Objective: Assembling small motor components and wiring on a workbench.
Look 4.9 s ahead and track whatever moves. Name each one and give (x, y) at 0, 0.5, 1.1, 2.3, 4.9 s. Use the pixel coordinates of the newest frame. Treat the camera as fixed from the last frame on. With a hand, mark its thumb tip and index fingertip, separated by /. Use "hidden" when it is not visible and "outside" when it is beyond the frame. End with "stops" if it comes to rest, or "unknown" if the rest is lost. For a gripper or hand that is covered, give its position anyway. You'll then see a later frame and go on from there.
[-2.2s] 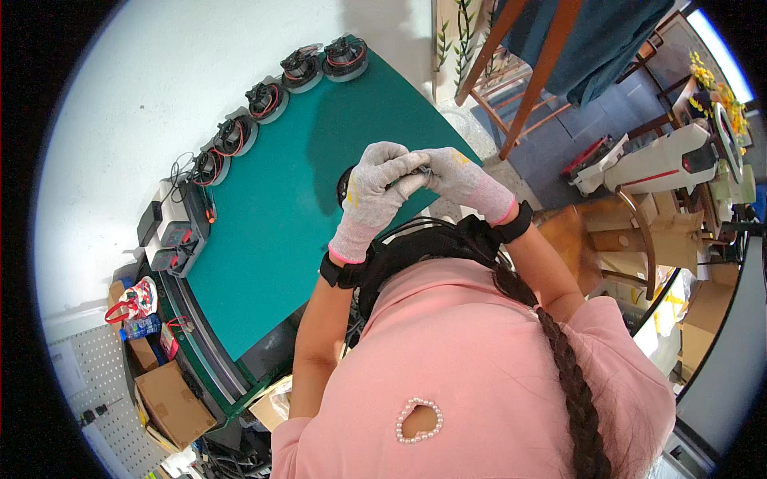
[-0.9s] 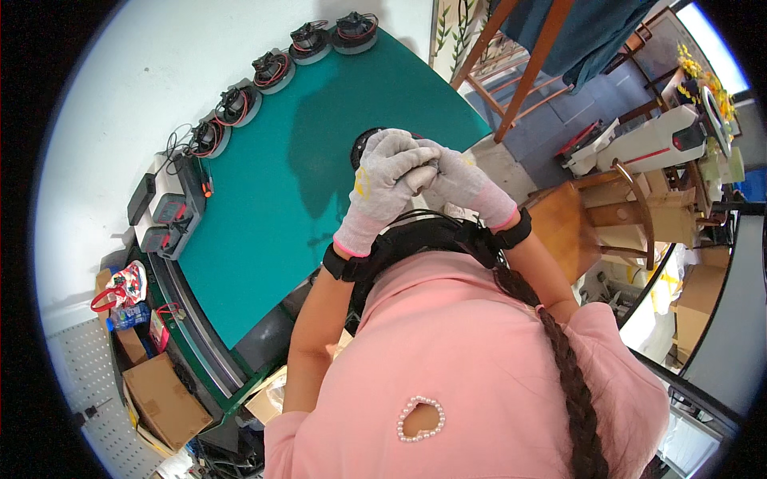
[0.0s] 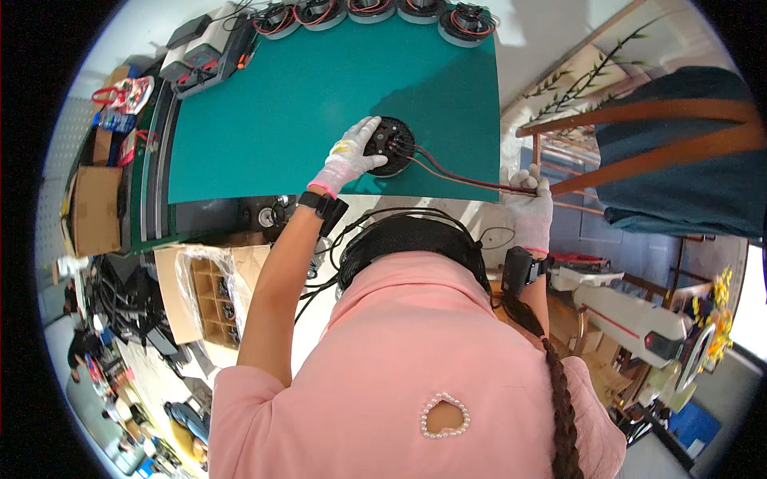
left hand: (382, 160)/(377, 118) (376, 146)/(362, 120) (357, 137)/(355, 147) (362, 143)/(363, 154) (412, 145)/(421, 150)
right hand: (544, 180)/(533, 169) (534, 162)/(526, 156) (545, 187)/(534, 168) (544, 233)/(536, 210) (542, 158)/(532, 147)

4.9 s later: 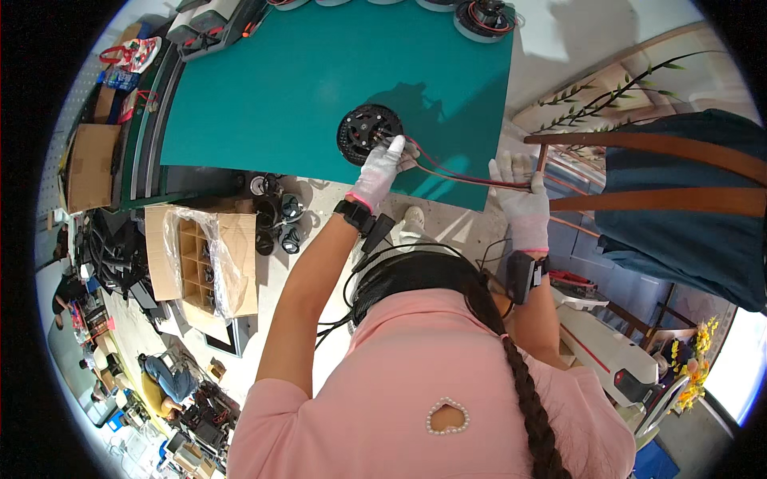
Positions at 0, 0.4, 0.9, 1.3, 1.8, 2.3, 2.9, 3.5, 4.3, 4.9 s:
black and silver motor with red lead wires: (369, 134) (372, 134) (376, 133) (368, 134) (368, 135) (304, 134) (253, 128) (285, 39) (291, 51) (318, 45)
left hand: (401, 138)/(411, 144) (398, 134)/(410, 148) (400, 132)/(416, 141) (348, 171)/(359, 173) (226, 200)/(237, 194) (195, 131)/(213, 125) (167, 157)/(211, 149) (193, 52)/(268, 39) (199, 69)/(249, 39) (198, 89)/(223, 47)
right hand: (540, 174)/(530, 160) (547, 170)/(532, 155) (554, 171)/(530, 147) (493, 139)/(481, 129) (359, 145)/(361, 144) (322, 144)/(320, 135) (273, 117)/(270, 85) (337, 31)/(332, 30) (345, 47)/(344, 22) (360, 55)/(343, 31)

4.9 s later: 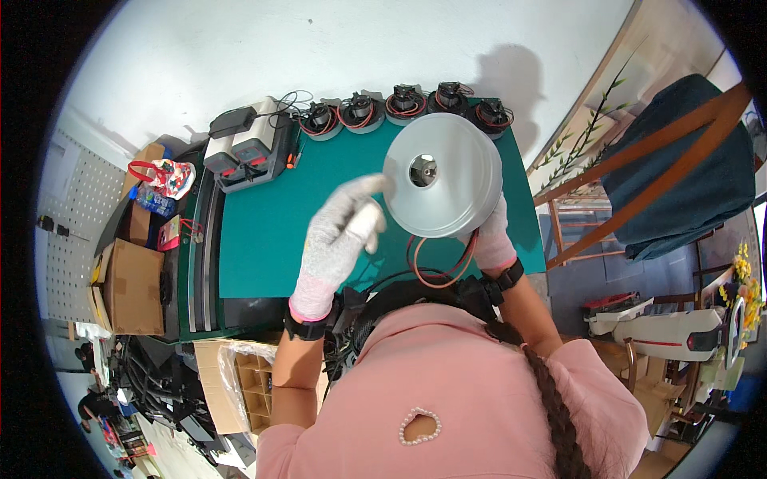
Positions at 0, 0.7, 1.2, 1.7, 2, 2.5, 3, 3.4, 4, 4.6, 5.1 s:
black and silver motor with red lead wires: (442, 175) (438, 184) (458, 163) (452, 173) (452, 168) (451, 175) (447, 174) (445, 177) (417, 216) (421, 237) (420, 237)
left hand: (375, 210)/(376, 175) (371, 202)/(397, 176) (418, 200)/(444, 154) (373, 169)/(420, 147) (401, 207)/(419, 166) (416, 232)/(428, 185) (415, 233)/(421, 174) (411, 237)/(421, 183) (330, 259)/(324, 231) (317, 281)/(316, 268) (334, 277)/(336, 264)
right hand: (481, 180)/(456, 162) (473, 179)/(466, 162) (484, 179)/(481, 154) (493, 171)/(474, 157) (497, 165)/(480, 147) (495, 174)/(475, 155) (489, 167)/(472, 152) (485, 169)/(469, 154) (421, 210)/(421, 190) (422, 245)/(413, 230) (433, 242)/(414, 221)

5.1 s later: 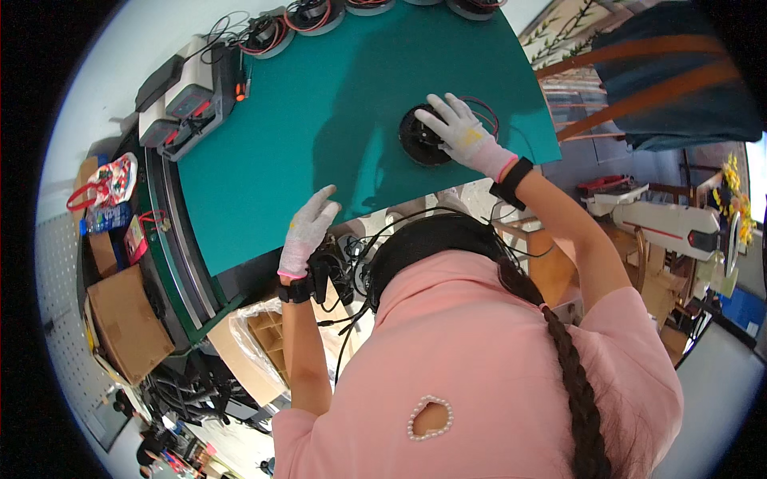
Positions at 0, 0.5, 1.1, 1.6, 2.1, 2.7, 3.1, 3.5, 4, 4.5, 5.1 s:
black and silver motor with red lead wires: (427, 135) (433, 130) (426, 138) (426, 142) (427, 135) (430, 133) (436, 137) (435, 138) (436, 137) (448, 139) (438, 148)
left hand: (335, 206)/(330, 189) (387, 172)/(382, 162) (398, 162)/(389, 169) (398, 164)/(389, 167) (401, 151)/(392, 158) (405, 147)/(400, 151) (409, 143)/(402, 149) (408, 149)/(399, 151) (407, 154)/(398, 156) (430, 154)/(456, 114) (447, 164)/(421, 132)
right hand: (442, 139)/(419, 118) (510, 143)/(517, 121) (535, 91)/(530, 94) (535, 89)/(535, 96) (558, 138)/(557, 137) (505, 207)/(504, 204) (427, 221)/(423, 216) (397, 118)/(399, 113) (444, 99)/(457, 90) (457, 114)/(450, 113) (430, 127)/(421, 125)

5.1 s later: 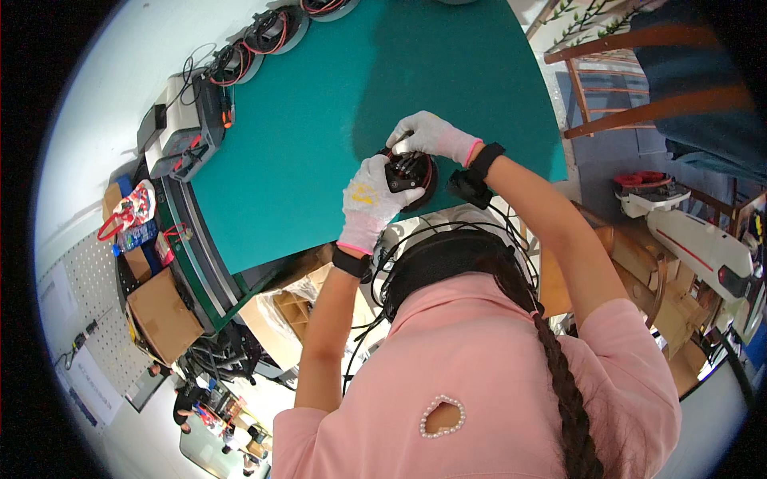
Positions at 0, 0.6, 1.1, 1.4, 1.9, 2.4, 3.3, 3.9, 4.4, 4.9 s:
left hand: (417, 194)/(388, 160) (385, 159)/(386, 158) (383, 164)/(380, 162) (385, 166)/(382, 164) (387, 165)/(385, 161) (390, 163)/(387, 159) (387, 161)/(378, 143) (348, 177)/(348, 161) (360, 190)/(363, 173) (395, 196)/(370, 156)
right hand: (399, 152)/(394, 147) (394, 146)/(388, 140) (403, 155)/(396, 151) (404, 151)/(401, 146) (407, 156)/(399, 149) (406, 155)/(401, 145) (405, 161)/(392, 150) (429, 128)/(429, 118) (528, 184)/(525, 177) (507, 208)/(505, 199)

